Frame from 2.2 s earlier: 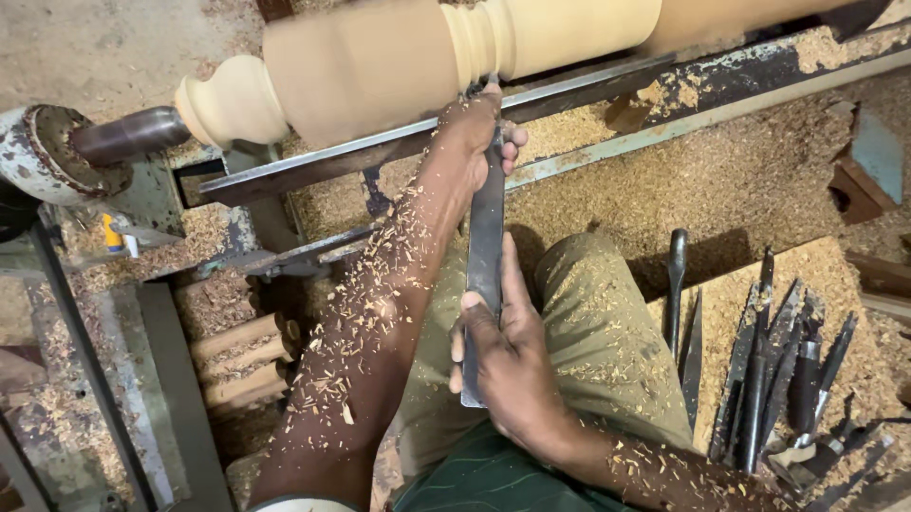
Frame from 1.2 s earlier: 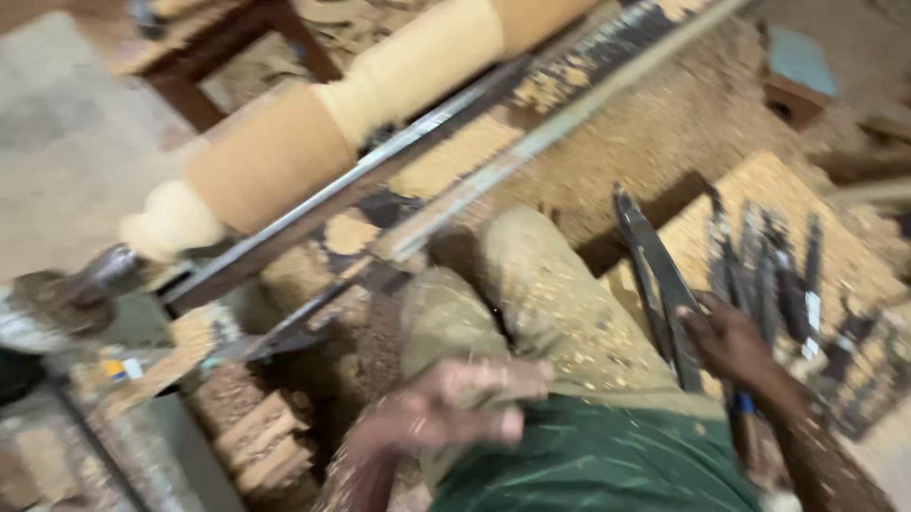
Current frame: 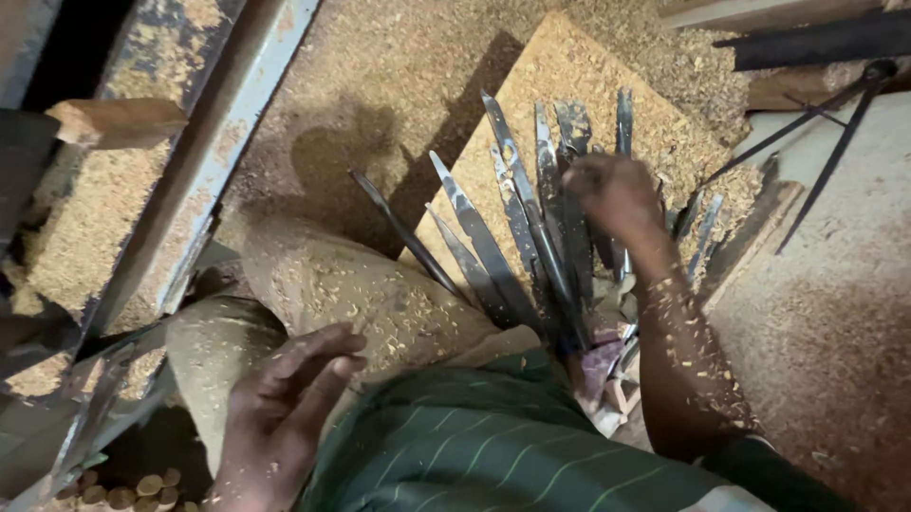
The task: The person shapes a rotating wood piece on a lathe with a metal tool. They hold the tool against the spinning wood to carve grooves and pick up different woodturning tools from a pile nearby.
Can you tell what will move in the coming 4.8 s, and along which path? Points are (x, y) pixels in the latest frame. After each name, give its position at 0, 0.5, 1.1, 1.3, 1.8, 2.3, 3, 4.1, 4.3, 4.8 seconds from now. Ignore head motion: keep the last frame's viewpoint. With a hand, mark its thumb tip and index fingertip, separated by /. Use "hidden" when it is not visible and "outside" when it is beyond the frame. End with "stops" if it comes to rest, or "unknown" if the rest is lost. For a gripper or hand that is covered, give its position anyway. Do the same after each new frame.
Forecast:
long flat steel turning chisel: (520, 230) (520, 230) (524, 211) (525, 205) (529, 191) (222, 387) (205, 296) (181, 310) (189, 307) (196, 334)
left hand: (340, 368)/(347, 337) (316, 347)/(320, 319) (341, 330)/(343, 305) (355, 331)/(353, 304) (373, 323)/(367, 293) (166, 232)/(214, 231) outside/(70, 164) outside/(42, 196) outside/(60, 185) outside/(73, 171)
right hand: (575, 185)/(574, 179) (596, 202)/(590, 197) (508, 182)/(517, 166) (506, 151)/(510, 145) (509, 115)/(509, 93) (286, 341)/(209, 309) (292, 312)/(248, 247) (284, 313)/(245, 247) (280, 318)/(240, 249) (271, 369)/(231, 293)

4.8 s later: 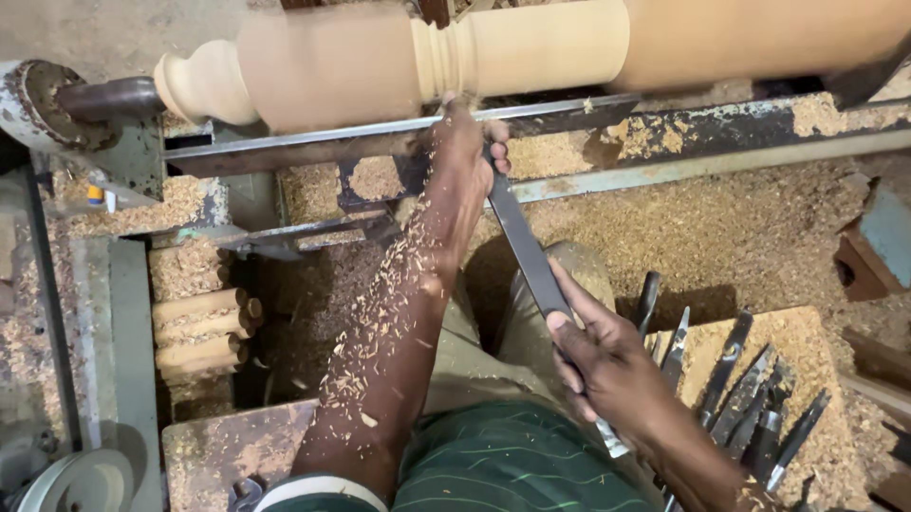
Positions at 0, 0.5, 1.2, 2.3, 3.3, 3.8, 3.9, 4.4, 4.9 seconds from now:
long flat steel turning chisel: (531, 263) (505, 266) (478, 275) (531, 263) (547, 247) (535, 266) (526, 270) (501, 276) (472, 277)
left hand: (446, 90)/(495, 126) (465, 87)/(492, 114) (481, 76)/(507, 122) (468, 84)/(499, 102) (448, 108)/(462, 114) (445, 106)/(461, 115) (448, 103)/(463, 109) (465, 95)/(476, 97) (478, 86)/(494, 113)
right hand: (551, 327)/(552, 262) (500, 334)/(522, 268) (448, 342)/(485, 279) (538, 330)/(546, 260) (589, 312)/(576, 250) (560, 325)/(561, 263) (545, 331)/(553, 268) (493, 342)/(521, 274) (445, 351)/(490, 285)

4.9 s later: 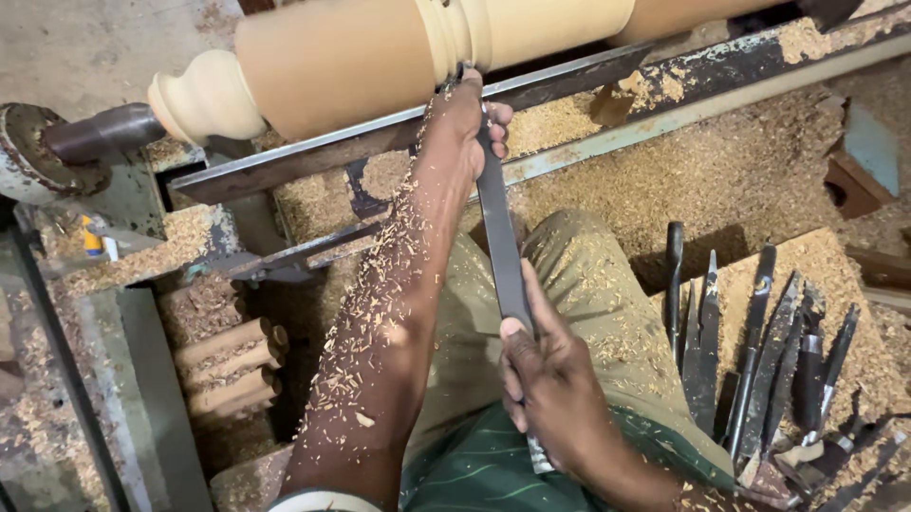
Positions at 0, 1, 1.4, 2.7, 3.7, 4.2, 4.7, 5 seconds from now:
long flat steel turning chisel: (504, 259) (532, 249) (576, 231) (568, 233) (506, 257) (525, 252) (551, 237) (578, 221)
left hand: (470, 67)/(489, 92) (471, 67)/(494, 83) (460, 81)/(483, 86) (445, 93)/(457, 95) (475, 70)/(486, 81) (476, 63)/(491, 72) (464, 84)/(476, 79) (466, 86)/(476, 95)
right hand: (505, 334)/(531, 261) (546, 315)/(556, 244) (600, 295)/(592, 230) (580, 302)/(573, 234) (508, 329)/(532, 260) (538, 316)/(558, 244) (570, 304)/(570, 236) (598, 292)/(590, 234)

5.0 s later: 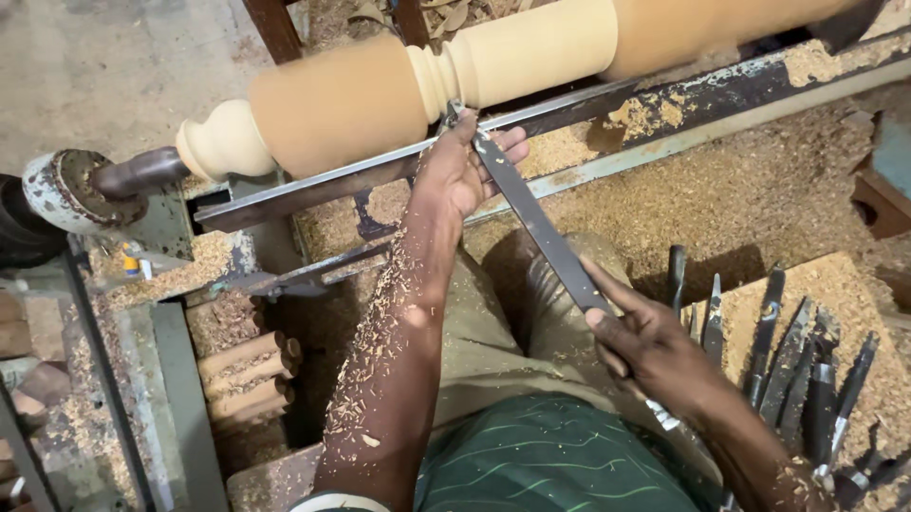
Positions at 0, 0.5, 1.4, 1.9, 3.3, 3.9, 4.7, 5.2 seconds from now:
long flat steel turning chisel: (557, 253) (592, 226) (608, 223) (695, 282) (726, 334) stops
wide chisel with wooden handle and blue collar: hidden hidden hidden hidden hidden hidden (537, 242) (479, 209)
left hand: (467, 116)/(479, 122) (461, 117)/(475, 122) (458, 137)/(481, 143) (495, 253)/(502, 252) (410, 324)/(415, 306) (545, 321)/(541, 316) (507, 175)/(524, 193) (465, 125)/(492, 152)
right hand: (587, 317)/(584, 258) (629, 296)/(606, 241) (648, 311)/(634, 259) (712, 324)/(724, 332) (759, 438)/(758, 431) (717, 404)/(735, 409) (557, 268)/(536, 261) (488, 201)/(474, 237)

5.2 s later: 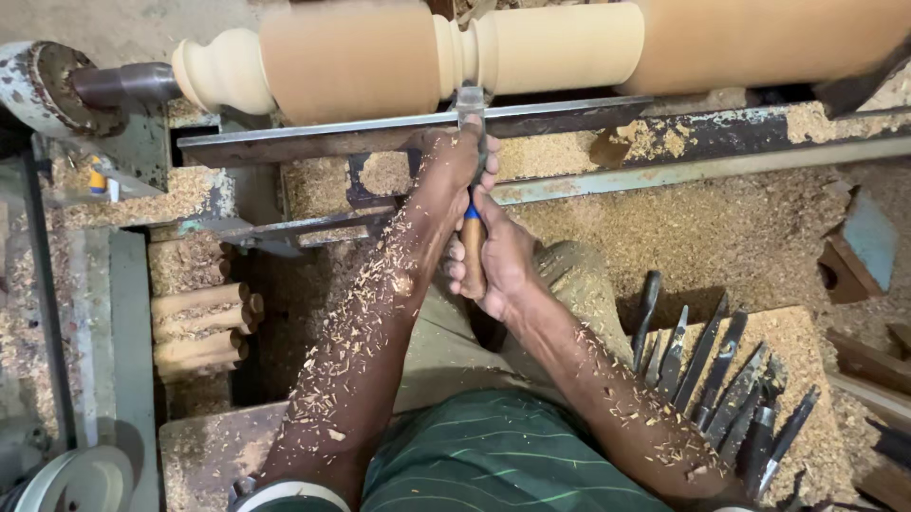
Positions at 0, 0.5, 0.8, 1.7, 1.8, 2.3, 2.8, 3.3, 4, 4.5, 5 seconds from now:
wide chisel with wooden handle and blue collar: (471, 199) (471, 201) (463, 202) (427, 188) (425, 191) (419, 190) (413, 187) (413, 182) (432, 193) (529, 186) (534, 185)
left hand: (473, 114)/(495, 147) (475, 119)/(496, 147) (474, 116)/(493, 147) (471, 127)/(468, 152) (470, 128)/(460, 135) (471, 127)/(464, 128) (466, 126)/(459, 129) (464, 128)/(460, 132) (468, 132)/(467, 154) (493, 122)/(496, 146) (489, 134)/(496, 148)
right hand: (482, 191)/(462, 224) (480, 190)/(461, 226) (472, 190)/(451, 226) (434, 182)/(391, 213) (432, 186)/(386, 208) (430, 179)/(388, 204) (425, 178)/(388, 210) (422, 177)/(389, 204) (443, 193)/(410, 223) (530, 205)/(532, 170) (542, 202)/(539, 174)

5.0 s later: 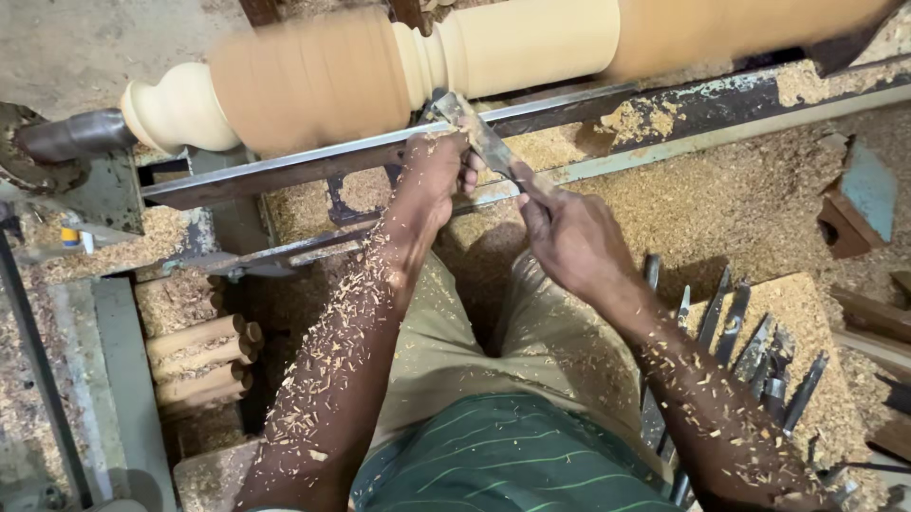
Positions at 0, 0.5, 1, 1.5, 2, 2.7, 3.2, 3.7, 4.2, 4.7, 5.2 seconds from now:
wide chisel with wooden handle and blue collar: (521, 182) (537, 164) (548, 156) (541, 160) (521, 179) (513, 186) (533, 171) (549, 154) (540, 171) (518, 183) (533, 178)
left hand: (469, 133)/(478, 147) (481, 116)/(491, 148) (487, 116)/(499, 145) (482, 116)/(493, 145) (472, 121)/(482, 149) (469, 122)/(475, 144) (477, 119)/(488, 145) (486, 117)/(501, 143) (484, 118)/(493, 147) (476, 119)/(479, 148) (478, 118)/(485, 150)
right hand: (531, 201)/(525, 171) (551, 187)/(536, 156) (558, 171)/(542, 151) (553, 177)/(539, 153) (525, 201)/(524, 171) (511, 204)/(512, 172) (543, 188)/(534, 162) (570, 170)/(554, 154) (550, 185)/(540, 162) (521, 200)/(521, 167) (541, 196)/(534, 165)

